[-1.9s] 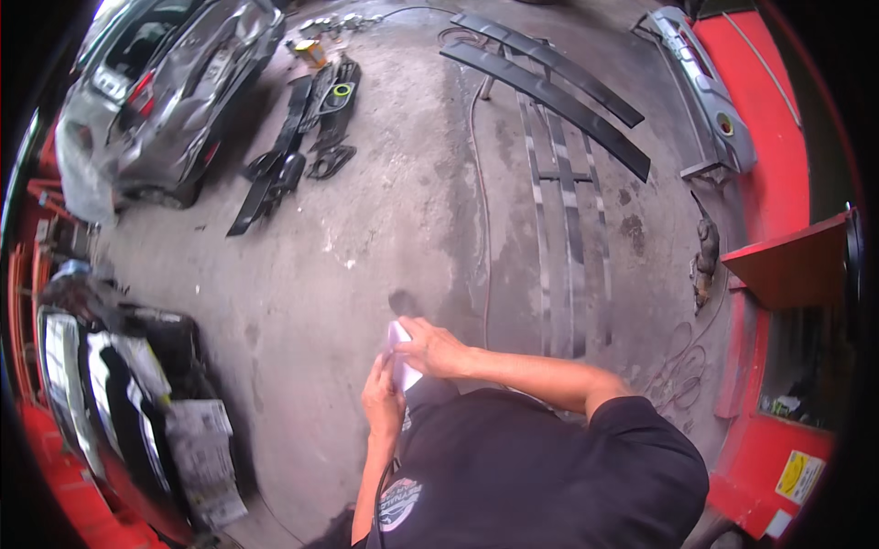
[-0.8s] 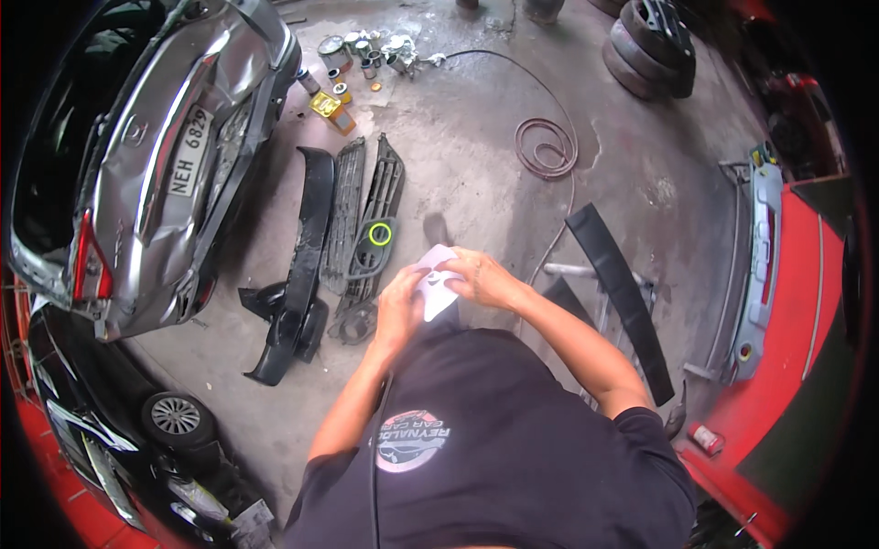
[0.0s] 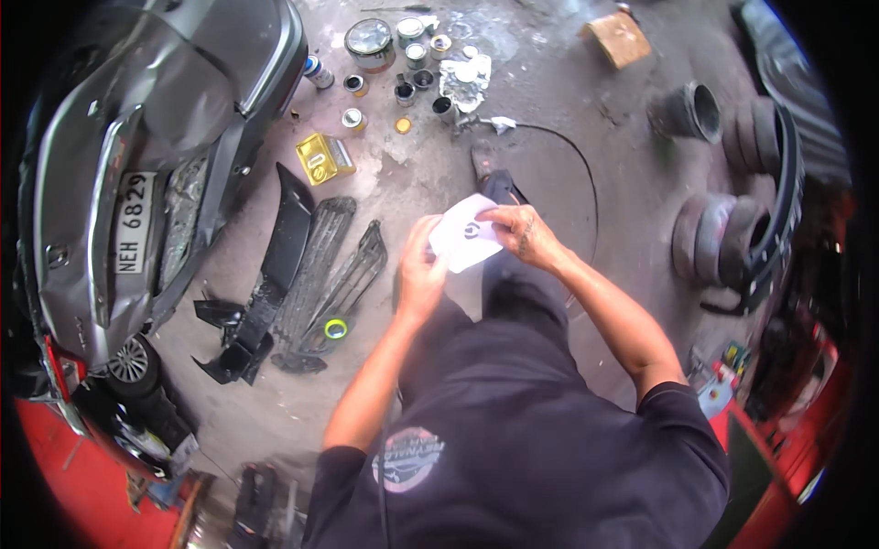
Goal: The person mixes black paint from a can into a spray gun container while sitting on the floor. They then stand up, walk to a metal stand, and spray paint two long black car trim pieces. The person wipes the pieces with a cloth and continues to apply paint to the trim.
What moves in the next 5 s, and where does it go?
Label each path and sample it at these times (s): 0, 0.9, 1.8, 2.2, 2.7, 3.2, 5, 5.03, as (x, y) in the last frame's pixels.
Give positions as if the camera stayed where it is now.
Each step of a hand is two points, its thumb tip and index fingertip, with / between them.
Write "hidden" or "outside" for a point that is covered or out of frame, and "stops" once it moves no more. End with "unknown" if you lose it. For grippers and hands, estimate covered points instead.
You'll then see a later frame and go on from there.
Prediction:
white paper paint strainer: (467, 233) (435, 104) (444, 125) stops
small paint-smeared can of black paint: (405, 93) (405, 93) (405, 93) (405, 93) (405, 93) (407, 94) (435, 124) (435, 124)
flat metal stirring stick: (401, 81) (401, 81) (401, 81) (397, 81) (397, 95) (393, 95) (437, 108) (437, 108)
left hand: (443, 240)/(434, 214) (426, 118)/(414, 115) (434, 129)/(428, 121) (397, 82)/(384, 77) (397, 101)/(388, 105) (416, 102)/(396, 87) (425, 139)/(436, 115) (425, 140)/(437, 115)
right hand: (500, 229)/(482, 217) (452, 98)/(427, 86) (449, 114)/(454, 115) (448, 117)/(453, 118) (450, 116)/(454, 117) (452, 115)/(454, 116) (443, 113)/(446, 111) (443, 113)/(446, 111)

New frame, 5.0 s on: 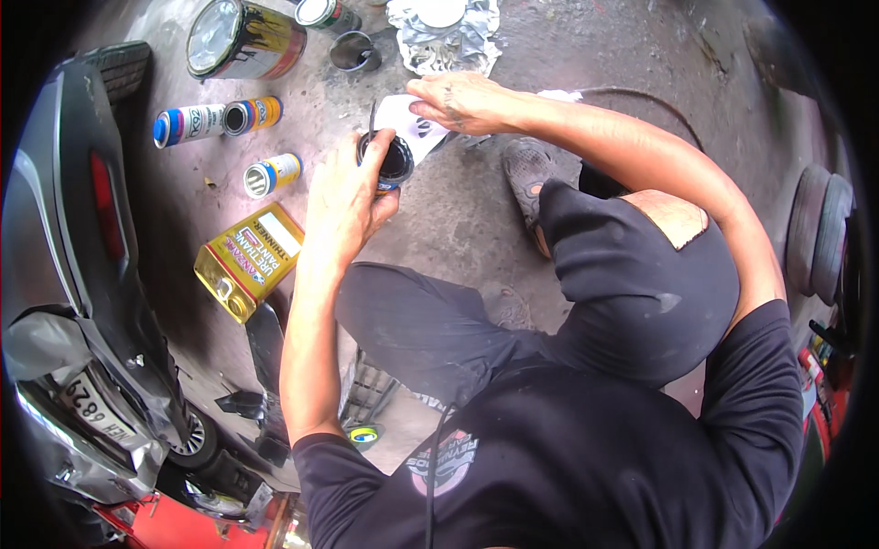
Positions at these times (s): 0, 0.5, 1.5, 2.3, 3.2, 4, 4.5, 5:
small paint-smeared can of black paint: (387, 158) (394, 157) (396, 156) (399, 152) (399, 149) (331, 173) (303, 116) (299, 118)
flat metal stirring stick: (372, 121) (387, 114) (394, 109) (397, 104) (392, 100) (272, 177) (263, 133) (272, 129)
left hand: (386, 191)/(388, 130) (385, 190)/(396, 127) (379, 185)/(396, 125) (377, 181)/(397, 123) (381, 179)/(394, 120) (365, 186)/(309, 147) (329, 112)/(275, 103) (348, 157)/(323, 142)

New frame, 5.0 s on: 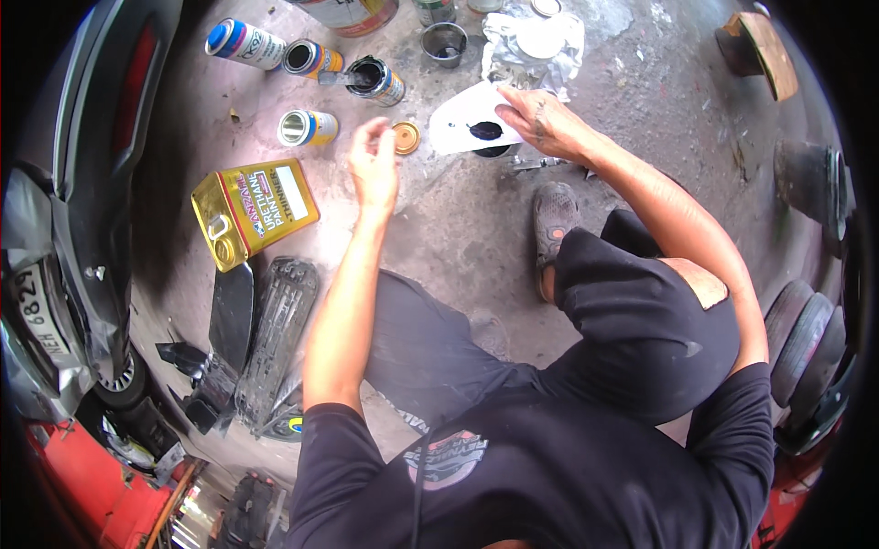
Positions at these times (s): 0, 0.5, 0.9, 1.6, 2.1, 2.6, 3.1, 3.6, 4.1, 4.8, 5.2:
white paper paint strainer: (471, 121) (474, 112) (473, 116) (461, 119) (414, 85) (422, 91) stops
left hand: (399, 139)/(377, 115) (460, 141)/(454, 128) (446, 137)/(441, 134) (448, 146)/(443, 142) (413, 113)/(405, 112) (396, 127)/(381, 117) (414, 139)/(394, 116) (527, 160)/(484, 121) (527, 157)/(484, 121) (518, 156)/(478, 124) (520, 156)/(482, 124)
right hand: (500, 111)/(506, 106) (497, 107)/(502, 103) (502, 92)/(504, 107) (512, 85)/(501, 100) (509, 91)/(506, 107) (500, 101)/(506, 110) (520, 116)/(502, 106) (529, 116)/(507, 110) (555, 106)/(542, 100) (551, 97)/(548, 86) (542, 67)/(531, 29)

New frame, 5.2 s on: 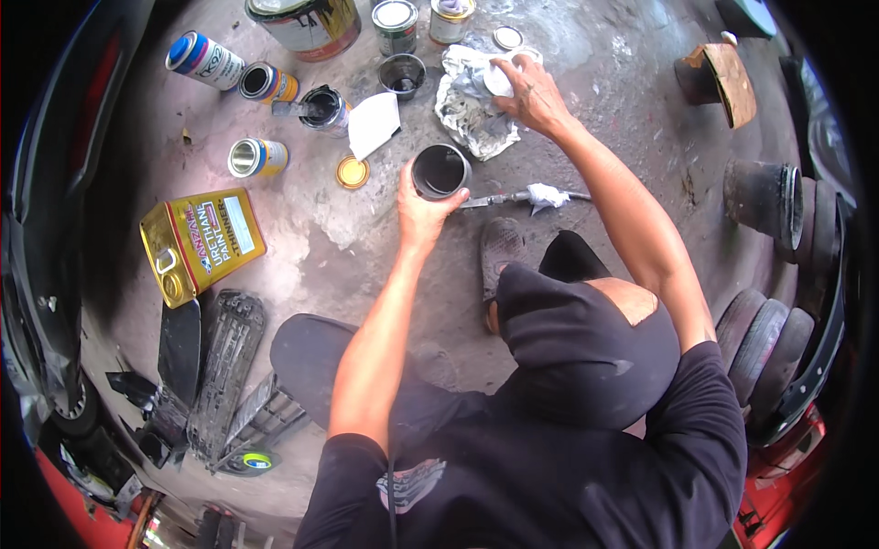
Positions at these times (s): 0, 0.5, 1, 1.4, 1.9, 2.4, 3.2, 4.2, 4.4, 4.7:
flat metal stirring stick: (291, 108) (291, 108) (291, 108) (301, 93) (291, 97) (291, 97) (320, 73) (344, 126) stops
spray gun with paint cup: (439, 172) (441, 171) (446, 178) (441, 188) (445, 179) (423, 174) (424, 182) (415, 182) stops
round white plastic lid: (500, 81) (468, 133) stops
crumpled stained white rag: (474, 104) (480, 85) (468, 119) (468, 119) (483, 89) (442, 108) stops
right hand: (495, 100)/(488, 61) (491, 102)/(478, 77) (318, 102)/(291, 81) (324, 88)/(312, 73) (524, 87)/(520, 66) (417, 84)/(400, 59) (343, 40)/(344, 33) (431, 122)/(398, 119) (436, 123)/(404, 118) (438, 127)/(410, 122)

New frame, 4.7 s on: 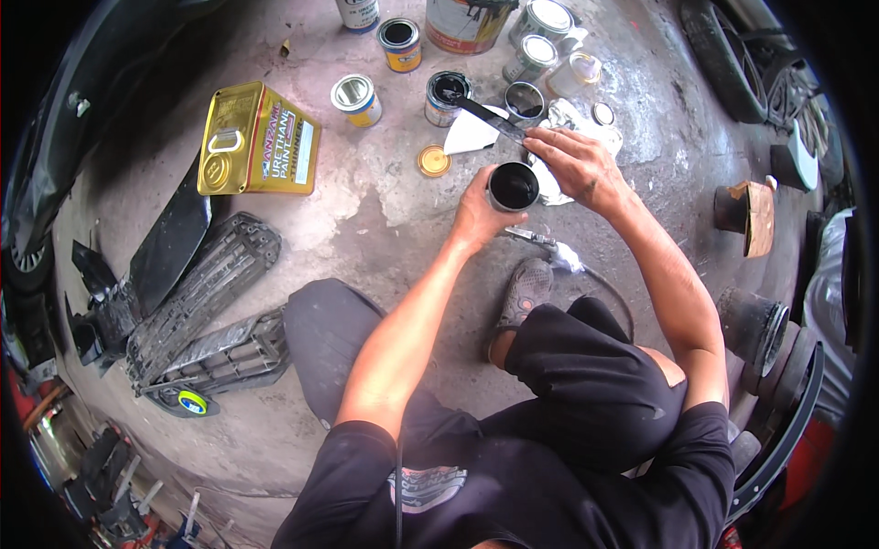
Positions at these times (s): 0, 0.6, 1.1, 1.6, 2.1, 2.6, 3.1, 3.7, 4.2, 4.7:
flat metal stirring stick: (489, 118) (500, 92) (506, 98) (486, 125) (489, 125) (519, 85) (558, 97) (592, 191) (575, 194) (583, 184)
spray gun with paint cup: (512, 188) (515, 188) (514, 188) (511, 189) (515, 189) (522, 191) (529, 191) (538, 193) stops
left hand: (525, 217)/(507, 171) (526, 216)/(509, 172) (526, 218)/(508, 172) (526, 218)/(508, 171) (527, 218)/(510, 172) (531, 219)/(516, 172) (539, 222)/(525, 172) (545, 222)/(535, 170) stops
right hand: (546, 158)/(530, 142) (552, 107)/(543, 100) (569, 113)/(560, 106) (537, 177)/(518, 151) (546, 172)/(526, 148) (580, 101)/(571, 97) (634, 113)/(624, 113) (596, 189)/(595, 182) (571, 194)/(576, 187) (576, 187)/(583, 185)

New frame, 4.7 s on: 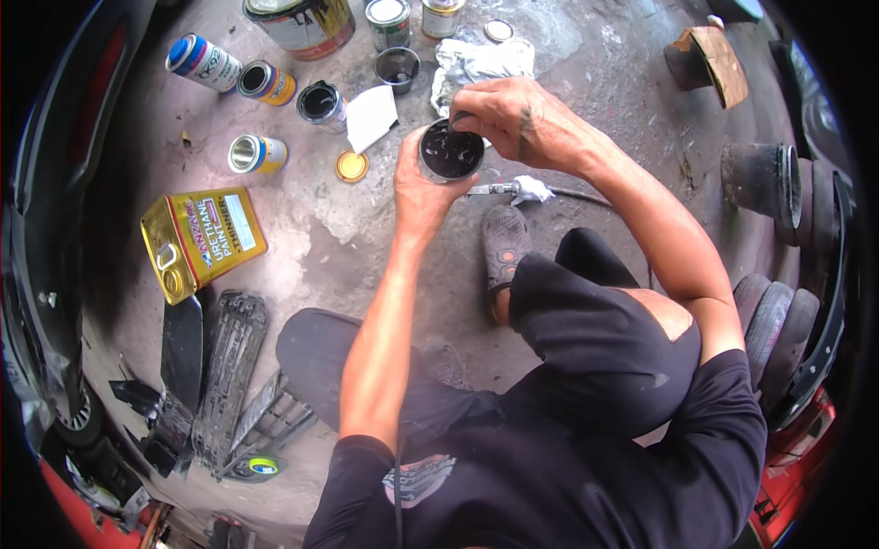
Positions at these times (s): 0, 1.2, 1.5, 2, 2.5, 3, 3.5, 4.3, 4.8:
flat metal stirring stick: (453, 128) (442, 142) (441, 139) (443, 130) (437, 147) (439, 131) (445, 146) (436, 134) (447, 139)
right hand: (466, 128)/(473, 122) (458, 139)/(457, 133) (459, 137)/(457, 128) (462, 131)/(461, 122) (457, 141)/(458, 134) (460, 134)/(456, 126) (458, 141)/(456, 132) (454, 133)/(453, 124) (464, 134)/(461, 127)

